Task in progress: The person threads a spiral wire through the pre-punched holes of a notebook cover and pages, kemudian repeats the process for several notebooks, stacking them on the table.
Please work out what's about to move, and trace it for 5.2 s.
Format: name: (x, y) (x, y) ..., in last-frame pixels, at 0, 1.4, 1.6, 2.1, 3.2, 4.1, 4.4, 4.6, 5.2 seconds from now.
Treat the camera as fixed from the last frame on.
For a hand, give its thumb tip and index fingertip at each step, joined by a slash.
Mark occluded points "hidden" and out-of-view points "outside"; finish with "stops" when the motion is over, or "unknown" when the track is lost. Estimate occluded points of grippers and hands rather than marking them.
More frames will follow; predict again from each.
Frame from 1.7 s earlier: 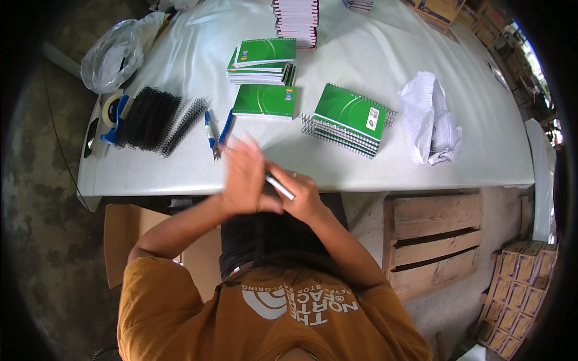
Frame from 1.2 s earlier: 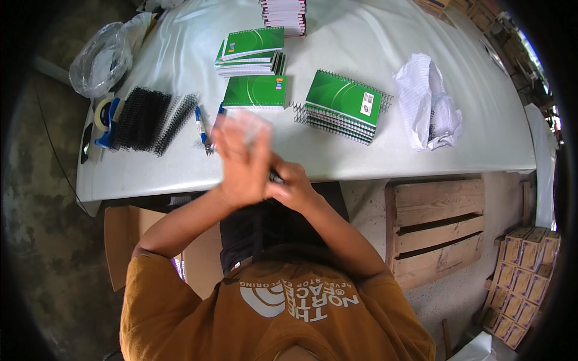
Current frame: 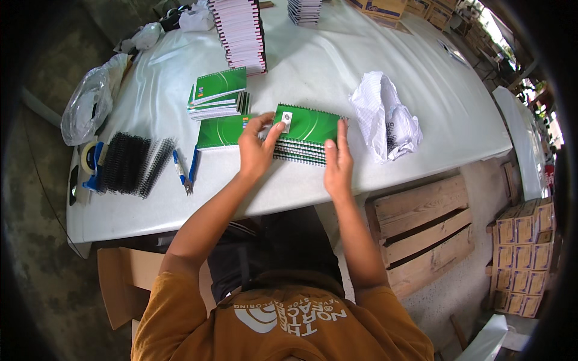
green notebook: (223, 131) (225, 135) (215, 116) (247, 180) (249, 179) (230, 210) (232, 216) (240, 210) (242, 201)
black spiral wire: hidden hidden hidden (154, 154) (202, 167) (199, 198) (202, 202) (194, 192) (223, 192)
left hand: (282, 124)/(271, 124) (227, 151)/(227, 134) (214, 130)/(213, 127) (159, 157)/(153, 155) (211, 170)/(210, 166) (224, 215)/(173, 170) (244, 232)/(203, 175) (251, 244)/(220, 196) (260, 224)/(251, 191)
right hand: (328, 142)/(336, 123) (257, 182)/(264, 152) (253, 187)/(258, 155) (258, 182)/(250, 169) (261, 184)/(251, 171) (243, 211)/(229, 199) (243, 216)/(225, 205) (245, 213)/(234, 185) (243, 206)/(246, 167)

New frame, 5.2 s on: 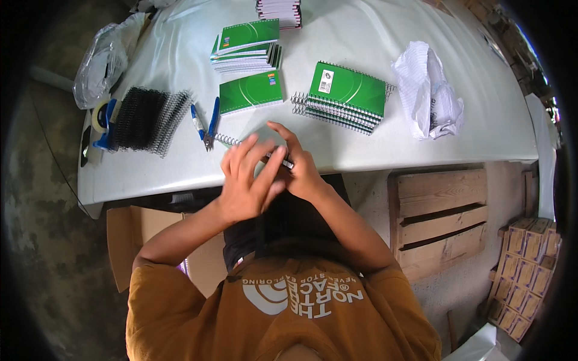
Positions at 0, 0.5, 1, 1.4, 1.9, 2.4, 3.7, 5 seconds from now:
green notebook: (266, 160) (264, 158) (266, 146) (359, 72) (347, 84) stops
black spiral wire: (246, 148) (243, 151) (256, 143) (365, 54) (353, 68) stops
left hand: (284, 187)/(278, 150) (281, 167)/(285, 153) (277, 154)/(282, 123) (345, 85)/(353, 64) (283, 82)/(276, 69) (252, 107)/(253, 97) (252, 103)/(254, 80) (259, 112)/(254, 90)
right hand: (267, 165)/(274, 122) (268, 164)/(275, 124) (274, 152)/(282, 116) (404, 107)/(407, 91) (382, 112)/(402, 107) (275, 145)/(278, 122) (259, 116)/(282, 81) (260, 72)/(263, 73)

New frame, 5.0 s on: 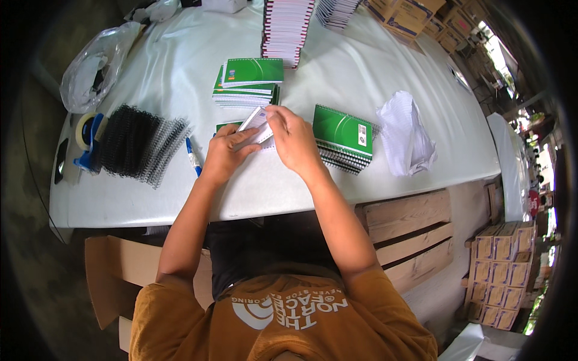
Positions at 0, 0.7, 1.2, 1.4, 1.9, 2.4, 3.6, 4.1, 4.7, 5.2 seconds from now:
green notebook: (253, 127) (273, 159) (271, 169) (275, 170) (283, 175) (277, 174) (275, 189) (266, 203) (254, 204) (280, 182)
black spiral wire: hidden hidden hidden hidden (167, 130) (178, 130) (233, 168) (232, 182) (218, 191) (247, 167)
left hand: (257, 150)/(254, 128) (228, 154)/(207, 117) (168, 140)/(159, 132) (164, 133)/(154, 129) (171, 123)/(161, 118) (179, 138)/(176, 126) (264, 239)/(260, 195) (261, 208)/(217, 153) (253, 83)/(243, 56) (263, 167)/(267, 119)
right hand: (272, 114)/(269, 114) (282, 171)/(277, 149) (281, 173)/(284, 154) (284, 173)/(290, 162) (288, 180)/(286, 169) (285, 178)/(280, 161) (282, 194)/(277, 179) (274, 203)/(266, 189) (268, 208)/(254, 191) (287, 186)/(283, 171)

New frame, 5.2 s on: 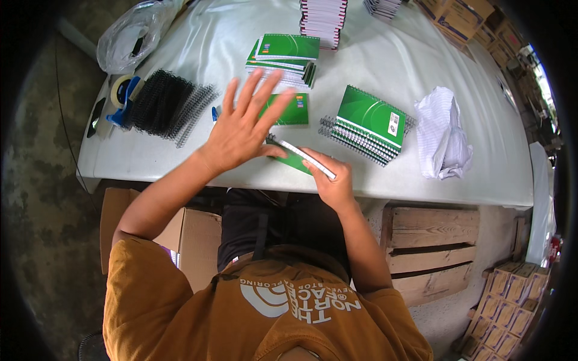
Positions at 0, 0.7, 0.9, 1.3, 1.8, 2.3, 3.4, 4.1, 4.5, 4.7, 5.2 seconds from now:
green notebook: (298, 158) (289, 171) (279, 180) (277, 166) (285, 165) (372, 116) (376, 120) stops
green notebook: (283, 109) (283, 109) (283, 109) (283, 109) (283, 109) (283, 109) (281, 194) (293, 151) (299, 149) (299, 149) (294, 158)
black spiral wire: (264, 136) (266, 151) (245, 156) (274, 159) (277, 158) (384, 100) stops
black spiral wire: hidden hidden hidden hidden hidden hidden hidden (194, 102) (250, 136) (250, 128) (250, 119)
left hand: (283, 140)/(290, 91) (280, 234)/(289, 178) (299, 198)/(280, 127) (297, 226)/(299, 178) (301, 177)/(313, 163) (343, 109)/(331, 95) (272, 178)/(289, 142) (194, 98)/(188, 96) (257, 136)/(251, 146) (258, 126)/(255, 137) (282, 198)/(273, 146)
right hand: (307, 163)/(305, 147) (293, 181)/(293, 151) (285, 182)/(281, 158) (285, 174)/(299, 132) (294, 170)/(302, 140) (401, 146)/(406, 124) (289, 213)/(298, 206) (307, 159)/(302, 143) (309, 155)/(304, 140) (308, 157)/(302, 142) (304, 166)/(300, 150)

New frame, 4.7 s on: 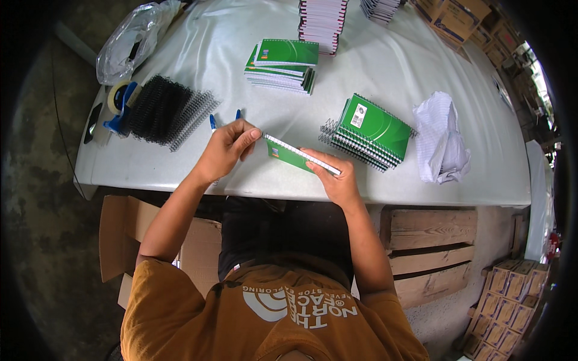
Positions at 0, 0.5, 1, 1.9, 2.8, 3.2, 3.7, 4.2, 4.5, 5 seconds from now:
green notebook: (300, 157) (296, 166) (286, 194) (294, 188) (367, 123) (380, 123) (375, 111) stops
green notebook: (287, 52) (287, 52) (287, 52) (287, 52) (287, 52) (287, 52) (287, 52) (275, 68) (295, 172) (305, 154)
green notebook: hidden hidden hidden hidden hidden hidden hidden (281, 60) (272, 73) (272, 73)
black spiral wire: (251, 136) (250, 127) (237, 161) (258, 165) (383, 115) (387, 108) (381, 96) stops
left hand: (258, 133)/(255, 144) (283, 205)/(273, 154) (282, 202)/(252, 135) (305, 228)/(300, 166) (345, 135)/(330, 106) (350, 107)/(340, 102) (336, 97)/(333, 119) (258, 83)/(269, 67) (265, 182)/(276, 160) (193, 98)/(186, 97)
right hand: (309, 164)/(303, 149) (305, 173)/(301, 157) (293, 195)/(282, 182) (286, 189)/(303, 151) (387, 154)/(397, 131) (396, 141)/(403, 137) (402, 129)/(403, 121) (392, 146)/(417, 142) (318, 159)/(307, 148) (314, 163)/(309, 147)

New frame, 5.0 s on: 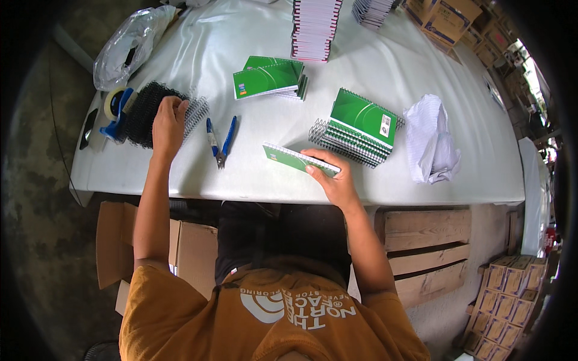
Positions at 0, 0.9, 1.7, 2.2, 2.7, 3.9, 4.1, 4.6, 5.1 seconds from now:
green notebook: (299, 160) (297, 165) (274, 198) (273, 199) (276, 191) (282, 182) (281, 184) (294, 188) (290, 199)
black spiral wire: (185, 108) (250, 146) (235, 170) (238, 175) (255, 174) (259, 172) (257, 178) (274, 183) (287, 176)
left hand: (189, 106)/(181, 104) (258, 158)/(258, 142) (275, 215)/(248, 156) (276, 219)/(266, 177) (281, 248)/(280, 197) (295, 195)/(304, 177) (294, 197)/(301, 181) (309, 194)/(318, 183) (305, 185)/(312, 176)
right hand: (308, 168)/(303, 152) (302, 173)/(298, 157) (283, 199)/(275, 182) (278, 197)/(272, 180) (277, 194)/(274, 174) (277, 189)/(274, 177) (275, 192)/(272, 179) (291, 195)/(291, 185) (294, 189)/(297, 175)

